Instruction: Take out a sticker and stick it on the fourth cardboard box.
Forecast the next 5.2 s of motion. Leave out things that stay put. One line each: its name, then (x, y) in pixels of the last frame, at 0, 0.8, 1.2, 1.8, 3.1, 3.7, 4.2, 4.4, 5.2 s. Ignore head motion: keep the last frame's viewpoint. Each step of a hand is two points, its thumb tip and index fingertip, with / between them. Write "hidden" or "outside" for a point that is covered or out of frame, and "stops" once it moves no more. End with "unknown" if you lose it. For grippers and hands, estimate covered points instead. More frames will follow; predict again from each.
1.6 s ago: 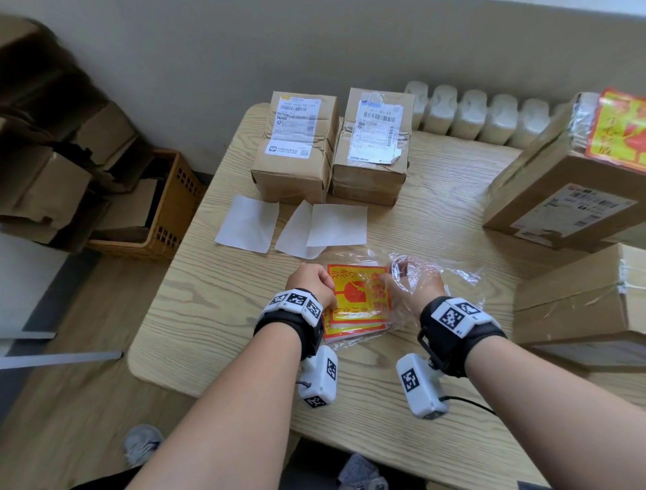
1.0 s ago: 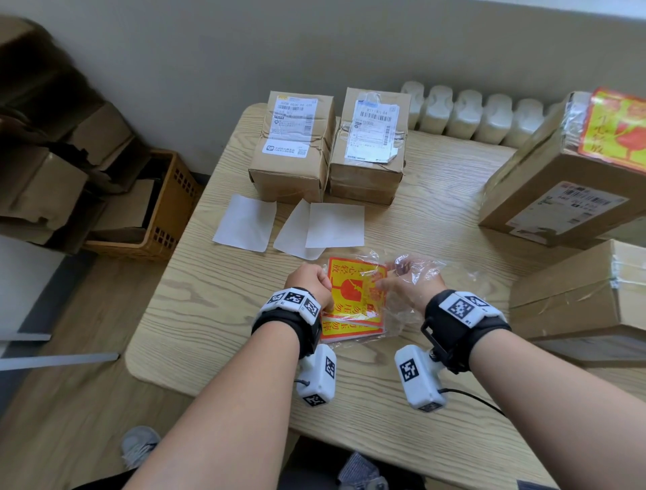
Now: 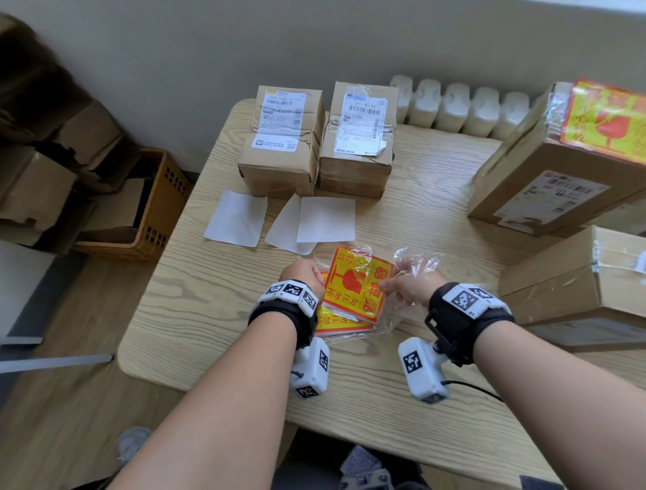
clear plastic bag of fragile stickers: (353, 311) (363, 287) (391, 283) (396, 297) (361, 346) stops
red and yellow fragile sticker: (356, 283) (431, 257) (474, 232) (512, 238) (548, 179) (587, 171) (555, 217) (548, 215) (522, 231)
left hand: (314, 295)/(322, 286) (362, 255)/(366, 251) (401, 246)/(410, 175) (433, 265)/(431, 267) (503, 168)/(493, 204) (501, 199)/(515, 202) (518, 190)/(529, 195) (532, 186)/(538, 190) (443, 186)/(483, 183)
right hand: (377, 288)/(388, 285) (453, 247)/(441, 243) (491, 242)/(484, 228) (511, 256)/(534, 242) (550, 180)/(557, 177) (582, 178)/(572, 175) (550, 175)/(527, 177) (545, 182)/(531, 179) (559, 190)/(543, 188)

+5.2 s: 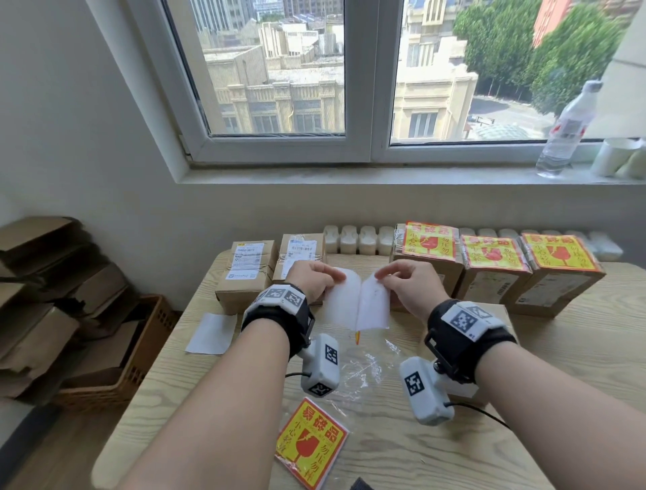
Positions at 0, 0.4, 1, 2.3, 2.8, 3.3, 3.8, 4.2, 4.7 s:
red and yellow fragile sticker: (373, 303) (353, 316) (341, 314) (458, 290) (480, 321) (476, 324) stops
white sticker backing paper: (341, 300) (295, 307) (268, 332) (279, 333) stops
left hand: (328, 284)/(345, 279) (278, 302)/(278, 303) (244, 324)/(241, 322) (430, 301)/(426, 292) (466, 326)/(461, 308) (460, 332)/(454, 308) (460, 335)/(455, 309) (475, 342)/(450, 310) (480, 348)/(450, 295)
right hand: (385, 278)/(376, 278) (373, 294)/(366, 289) (356, 315)/(352, 300) (483, 301)/(488, 293) (508, 337)/(501, 314) (508, 333)/(500, 313) (509, 337)/(502, 313) (497, 339)/(500, 315) (484, 348)/(500, 306)

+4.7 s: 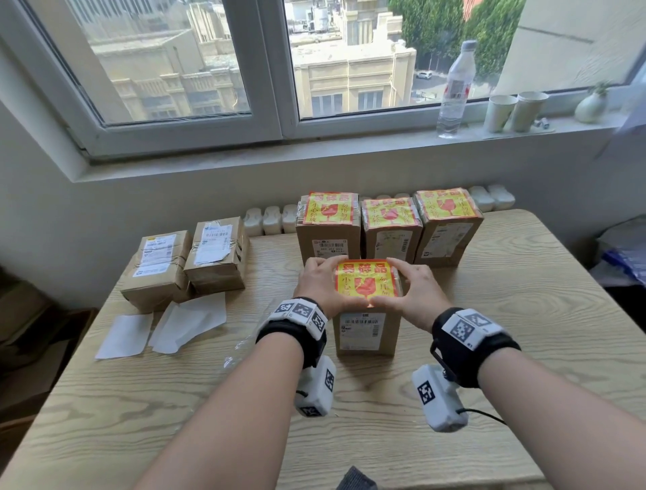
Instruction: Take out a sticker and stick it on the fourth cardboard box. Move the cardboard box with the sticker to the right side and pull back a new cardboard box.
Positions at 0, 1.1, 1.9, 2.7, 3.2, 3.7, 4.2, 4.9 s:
red and yellow fragile sticker: (364, 282) (364, 275) (289, 234) (268, 229) (281, 226) (266, 217) stops
taped cardboard box with shipping label: (365, 315) (366, 304) (300, 273) (288, 261) (301, 260) (300, 258) (326, 250) (326, 250)
left hand: (368, 301)/(344, 256) (357, 298)/(328, 253) (264, 240)/(252, 232) (240, 235)/(245, 238) (253, 225)/(263, 234) (229, 224)/(234, 238) (191, 252)/(193, 244) (188, 258)/(184, 244)
right hand: (371, 300)/(388, 259) (386, 288)/(397, 283) (307, 242)/(321, 251) (284, 213)/(288, 212) (299, 226)/(301, 206) (266, 207)/(266, 199) (217, 242)/(220, 232) (213, 258)/(212, 248)

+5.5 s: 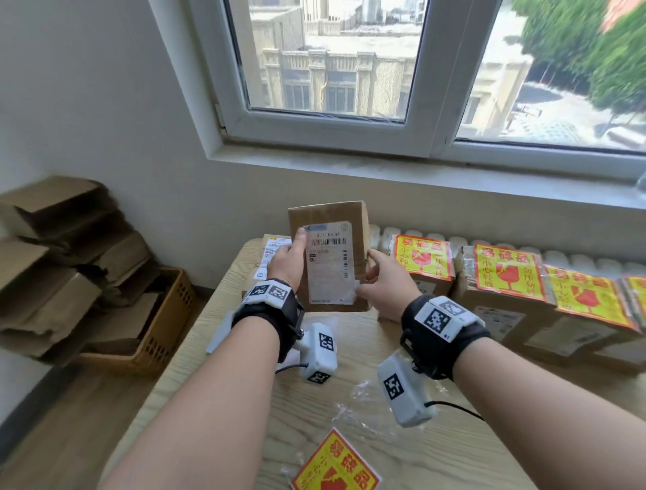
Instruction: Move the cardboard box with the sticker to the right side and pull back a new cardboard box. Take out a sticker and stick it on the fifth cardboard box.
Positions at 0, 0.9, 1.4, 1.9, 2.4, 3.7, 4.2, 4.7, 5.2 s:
clear plastic bag of fragile stickers: (339, 465) (339, 465) (339, 465) (339, 465) (339, 465) (342, 445) (343, 436) (343, 438) (337, 444)
red and yellow fragile sticker: hidden hidden hidden hidden hidden (337, 446) (340, 438) (339, 441) (351, 435)
cardboard box with shiny taped end: (330, 256) (493, 304) (585, 381) (576, 423) (567, 417) stops
left hand: (304, 220)/(310, 244) (456, 253)/(445, 284) (543, 348)/(533, 372) (545, 392)/(536, 405) (466, 365)/(458, 367) (330, 383)/(327, 383) (328, 405)/(329, 388) (322, 405)/(331, 393) (316, 409)/(326, 396)
right hand: (355, 287)/(354, 263) outside/(539, 297) outside/(631, 384) (642, 409)/(614, 430) (606, 356)/(602, 345) (384, 444)/(376, 443) (373, 407)/(372, 413) (350, 421)/(357, 428) (369, 415)/(381, 424)

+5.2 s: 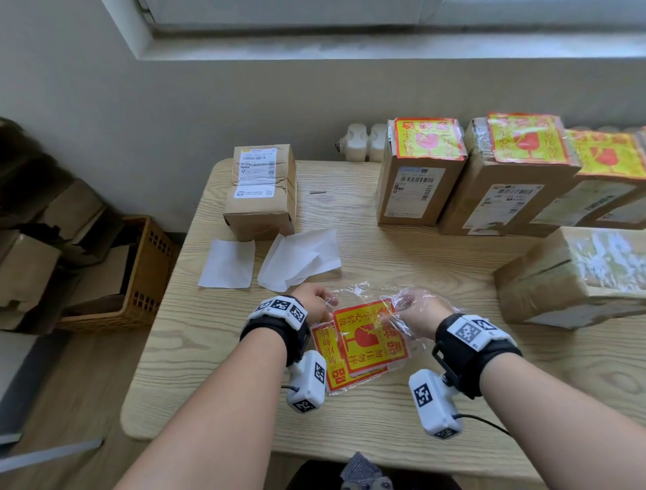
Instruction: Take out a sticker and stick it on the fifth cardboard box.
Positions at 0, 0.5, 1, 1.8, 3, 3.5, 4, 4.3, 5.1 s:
red and yellow fragile sticker: (369, 334) (372, 327) (396, 311) (456, 211) (410, 260) (379, 237) (367, 214) (390, 214) (462, 190)
white sticker backing paper: hidden hidden hidden hidden (396, 242) (346, 238) (301, 250) (305, 258) (307, 261)
left hand: (330, 318)/(338, 305) (335, 316)/(334, 304) (329, 305)/(333, 286) (409, 250)/(410, 244) (395, 250)/(397, 248) (312, 238)/(317, 243) (256, 262)/(265, 264) (268, 259)/(271, 265) (422, 206)/(425, 208)
right hand: (386, 313)/(398, 319) (391, 307)/(392, 308) (402, 292)/(411, 305) (494, 185)/(486, 191) (403, 236)/(400, 239) (411, 217)/(406, 223) (407, 201)/(396, 204) (405, 203)/(398, 209) (503, 196)/(508, 191)

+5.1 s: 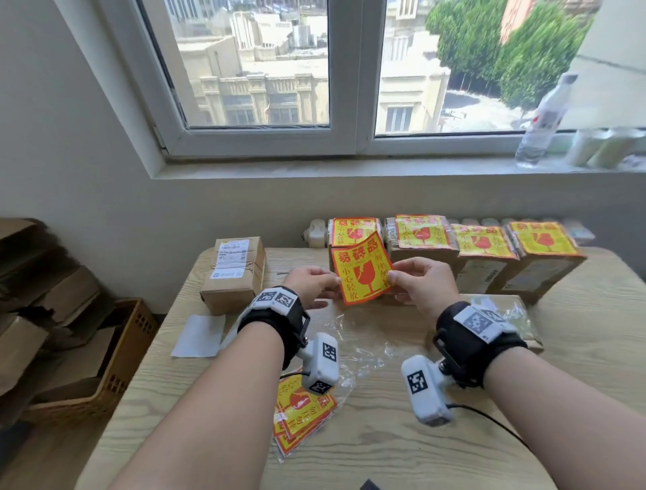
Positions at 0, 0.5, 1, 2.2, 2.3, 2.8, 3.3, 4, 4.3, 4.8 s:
red and yellow fragile sticker: (362, 269) (465, 272) (499, 312) (490, 319) (491, 319) (491, 317) (483, 319) (481, 318) (459, 301) (410, 292)
cardboard box with shiny taped end: (507, 321) (507, 321) (507, 321) (507, 321) (507, 321) (507, 321) (507, 321) (488, 340) (469, 337) (421, 336)
left hand: (337, 281)/(339, 282) (433, 277)/(435, 281) (472, 310)/(465, 319) (463, 313)/(450, 321) (465, 313)/(446, 324) (502, 342)/(453, 311) (483, 323)/(462, 288) (459, 314)/(446, 319) (449, 305)/(429, 303) (396, 338)/(365, 280)
right hand: (387, 272)/(389, 269) (495, 283)/(500, 274) (527, 311)/(534, 320) (519, 319)/(526, 327) (513, 321)/(525, 327) (504, 339)/(525, 324) (493, 312)/(490, 285) (508, 309)/(506, 328) (489, 292)/(493, 319) (439, 280)/(449, 306)

